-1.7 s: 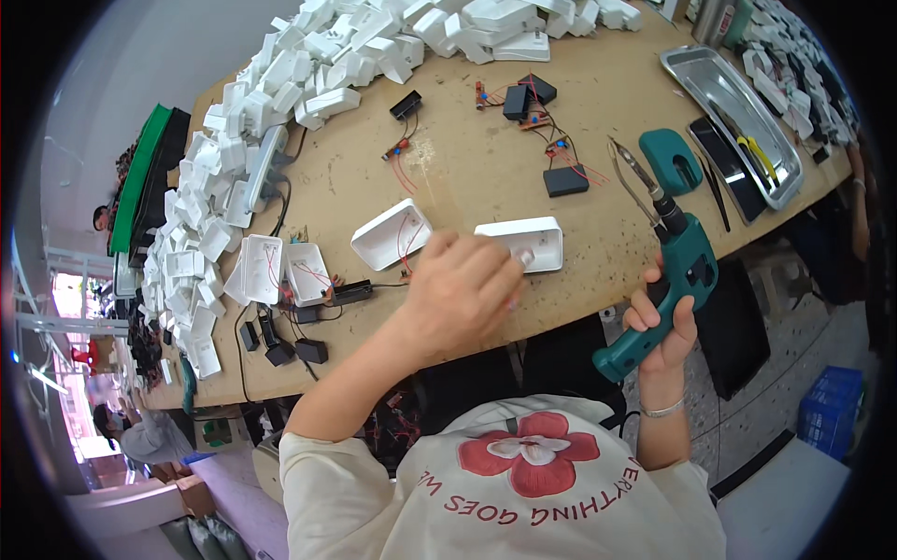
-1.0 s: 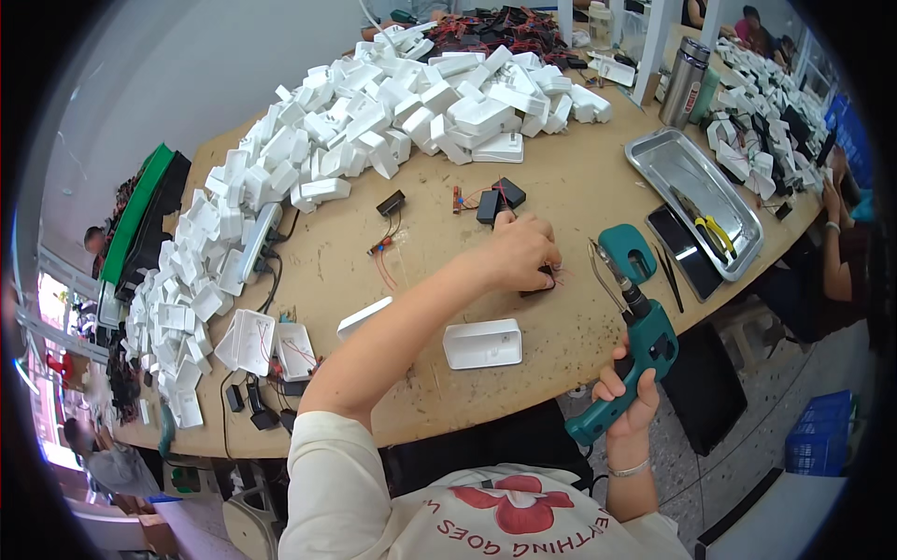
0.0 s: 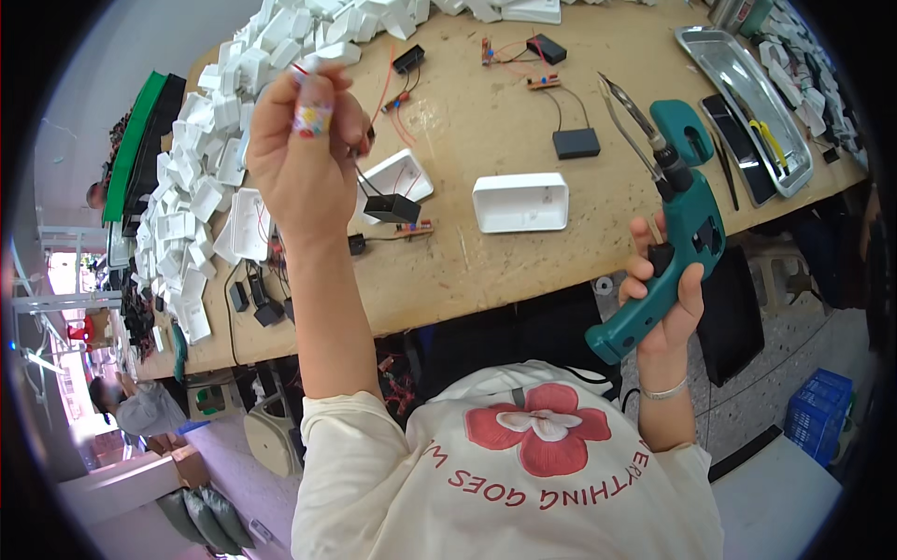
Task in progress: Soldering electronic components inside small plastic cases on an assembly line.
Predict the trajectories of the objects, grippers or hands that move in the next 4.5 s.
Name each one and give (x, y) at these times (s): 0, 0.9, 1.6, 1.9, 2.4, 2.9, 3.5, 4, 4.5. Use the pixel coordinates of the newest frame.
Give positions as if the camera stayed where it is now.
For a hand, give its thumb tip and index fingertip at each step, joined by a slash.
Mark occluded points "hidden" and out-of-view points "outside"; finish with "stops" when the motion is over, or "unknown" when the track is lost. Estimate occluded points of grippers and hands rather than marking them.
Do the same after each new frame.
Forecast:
teal soldering gun: (690, 231) (644, 205) (668, 226) (660, 245) (660, 245) (694, 242) (695, 332) (669, 321) (670, 309)
white plastic case: (521, 203) (521, 203) (521, 203) (521, 203) (521, 203) (521, 203) (532, 197) stops
black box with circuit board and red wires: (388, 204) (430, 258) (438, 259) (444, 261) (440, 265) (438, 260) (424, 249) (434, 255) (432, 255)
left hand: (320, 85)/(333, 62) (536, 236)/(534, 222) (552, 261)/(551, 250) (558, 270)/(561, 257) (557, 276)/(558, 263) (550, 252)/(543, 240) (516, 211)/(513, 199) (523, 207)/(523, 194) (526, 207)/(524, 197)
right hand: (698, 268)/(656, 209) (649, 233)/(613, 184) (610, 269)/(638, 200) (597, 274)/(612, 225) (601, 271)/(609, 229) (632, 275)/(663, 221) (649, 377)/(660, 328) (623, 371)/(640, 318) (627, 358)/(645, 304)

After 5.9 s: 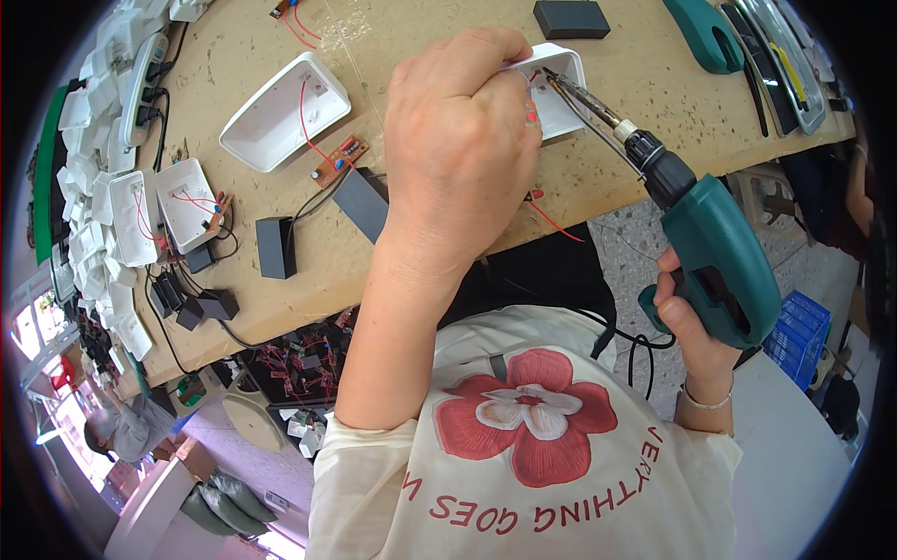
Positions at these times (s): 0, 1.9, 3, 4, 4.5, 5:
teal soldering gun: (709, 235) (707, 231) (711, 234) (731, 255) (756, 263) (746, 243)
white plastic case: (542, 90) (544, 90) (543, 90) (537, 86) (538, 88) (522, 99)
left hand: (500, 101)/(510, 81) (512, 104)/(517, 91) (514, 104)/(518, 93) (505, 101)/(506, 82) (508, 105)/(509, 74) (536, 229)/(564, 209)
right hand: (658, 304)/(670, 247) (651, 300)/(679, 248) (658, 309)/(687, 231) (673, 326)/(698, 245) (703, 330)/(719, 236) (722, 305)/(710, 210)

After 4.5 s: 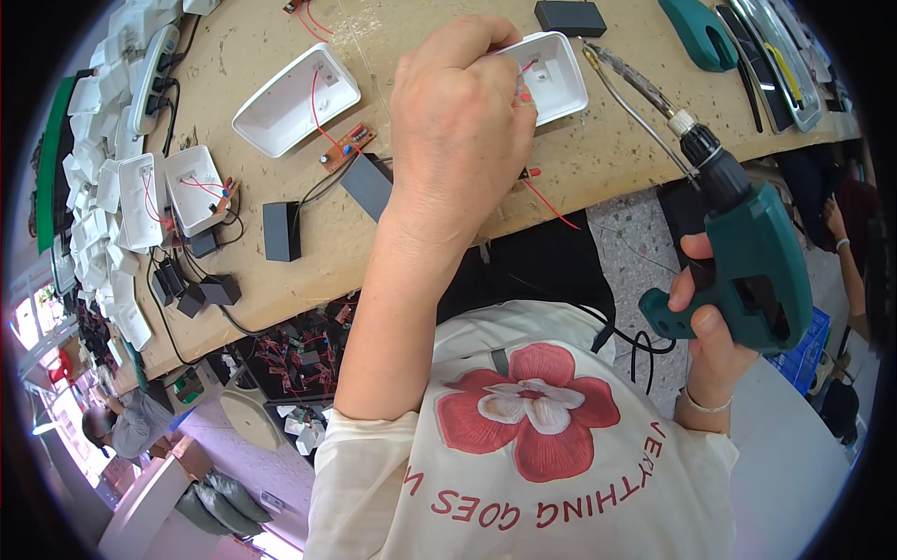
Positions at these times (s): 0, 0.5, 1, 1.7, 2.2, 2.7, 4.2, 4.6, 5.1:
teal soldering gun: (753, 245) (742, 227) (740, 199) (674, 115) (694, 117) (665, 118) (718, 258) (724, 235) (726, 219)
white plastic case: (538, 80) (523, 87) (523, 87) (526, 88) (544, 80) (513, 93) (538, 82) stops
black box with circuit board and red wires: (367, 185) (372, 185) (370, 190) (363, 198) (371, 189) (356, 203) (367, 194) stops
left hand: (510, 95)/(511, 66) (537, 211)/(563, 190) (543, 220)/(548, 203) (508, 117)/(500, 101) (547, 138)/(537, 121) (511, 166)/(509, 151) (522, 105)/(513, 88) (526, 107)/(516, 92) (526, 107)/(519, 93)
right hand: (703, 310)/(715, 223) (721, 287)/(706, 199) (726, 260)/(699, 172) (673, 134)/(635, 76) (695, 151)/(638, 75) (659, 153)/(615, 87) (666, 326)/(690, 246) (668, 307)/(697, 229) (674, 295)/(704, 221)

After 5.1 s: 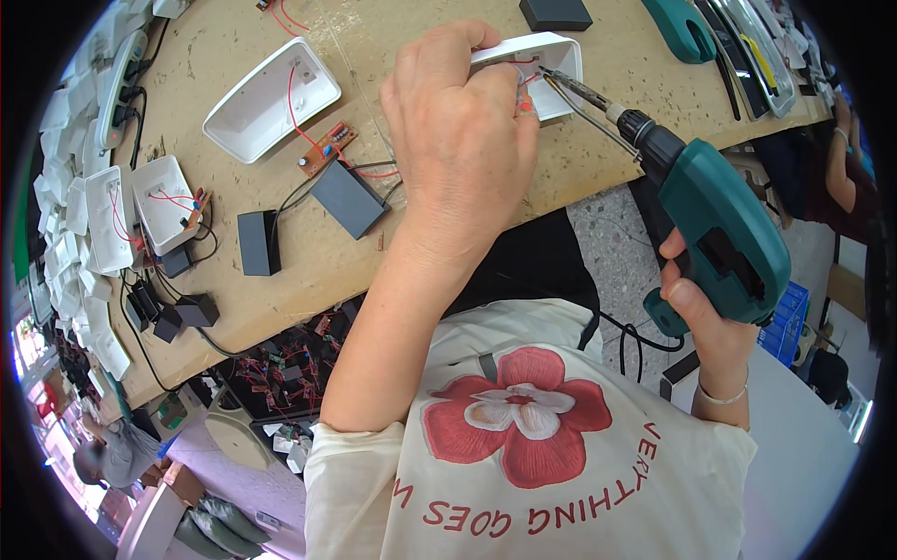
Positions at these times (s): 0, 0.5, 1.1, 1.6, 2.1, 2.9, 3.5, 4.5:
teal soldering gun: (715, 207) (714, 204) (717, 205) (720, 208) (723, 210) (726, 208) (736, 220) (759, 260)
left hand: (513, 102)/(506, 88) (504, 100)/(506, 76) (504, 100)/(502, 75) (519, 60)/(512, 43) (520, 61)/(512, 51) (529, 68)/(519, 60) (520, 65)/(512, 55) (504, 86)/(496, 73)
right hand: (670, 284)/(692, 209) (668, 284)/(694, 212) (671, 288)/(697, 218) (667, 297)/(703, 201) (668, 299)/(705, 208) (673, 292)/(707, 201) (683, 304)/(717, 212) (715, 329)/(729, 237)

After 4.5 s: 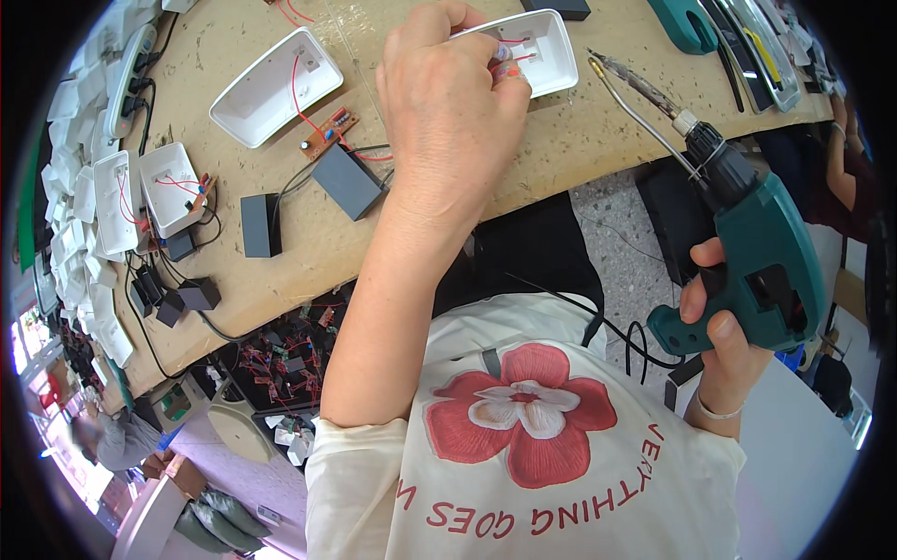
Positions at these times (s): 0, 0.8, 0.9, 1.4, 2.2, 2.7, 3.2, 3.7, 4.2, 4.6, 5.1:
teal soldering gun: (764, 245) (781, 240) (785, 237) (749, 199) (716, 162) (541, 51) (441, 24) (500, 19) (552, 46) (736, 144) (727, 179)
white plastic case: (521, 56) (478, 34) (346, 22) (86, 209) (92, 229) stops
white plastic case: (276, 87) (276, 87) (276, 87) (276, 87) (276, 87) (276, 87) (303, 90) (372, 90) (397, 95) (406, 89) (413, 90)
black box with circuit board and red wires: (348, 181) (327, 186) (352, 160) (139, 283) stops
black box with circuit board and red wires: (262, 224) (262, 224) (262, 224) (262, 224) (274, 219) (311, 123) (252, 235) (272, 229) (284, 231) stops
left hand: (502, 72)/(495, 59) (434, 59)/(425, 44) (303, 70)/(310, 50) (78, 231)/(76, 221) (379, 168)/(378, 151) (250, 129)/(235, 111) (313, 132)/(294, 102) (377, 147)/(361, 118) (389, 139)/(372, 119) (385, 135)/(368, 115) (393, 137)/(374, 117)
right hand: (720, 315)/(733, 224) (744, 318)/(737, 222) (759, 308)/(747, 215) (737, 261)/(722, 183) (720, 236)/(670, 145) (572, 77)/(477, 46) (442, 18)/(400, 30) (505, 19)/(452, 18) (565, 65)/(502, 34) (716, 264)/(674, 123) (690, 292)/(685, 164)

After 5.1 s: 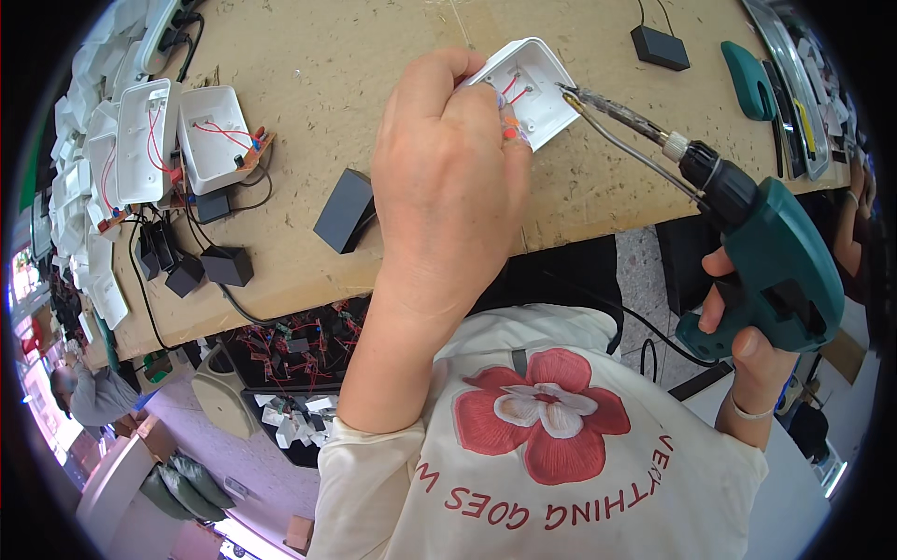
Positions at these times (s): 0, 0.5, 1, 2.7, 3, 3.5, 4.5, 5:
teal soldering gun: (778, 252) (758, 232) (755, 219) (797, 260) (809, 263) (801, 267) (798, 269) (765, 280)
white plastic case: (524, 95) (530, 96) (531, 96) (530, 93) (530, 89) (519, 81) (468, 71) (513, 117)
black box with circuit board and red wires: (345, 210) (351, 211) (356, 213) (354, 209) (352, 207) (346, 202) (324, 212) (341, 200)
left hand: (497, 139)/(486, 113) (501, 132)/(496, 107) (496, 130)/(497, 108) (507, 133)/(495, 117) (502, 133)/(494, 115) (481, 104)/(473, 82) (440, 110)/(434, 87) (484, 153)/(475, 136)
right hand: (742, 339)/(741, 225) (722, 321)/(729, 214) (708, 303)/(735, 201) (750, 348)/(775, 221) (777, 353)/(776, 240) (778, 349)/(771, 243) (777, 343)/(771, 241) (734, 362)/(735, 249)

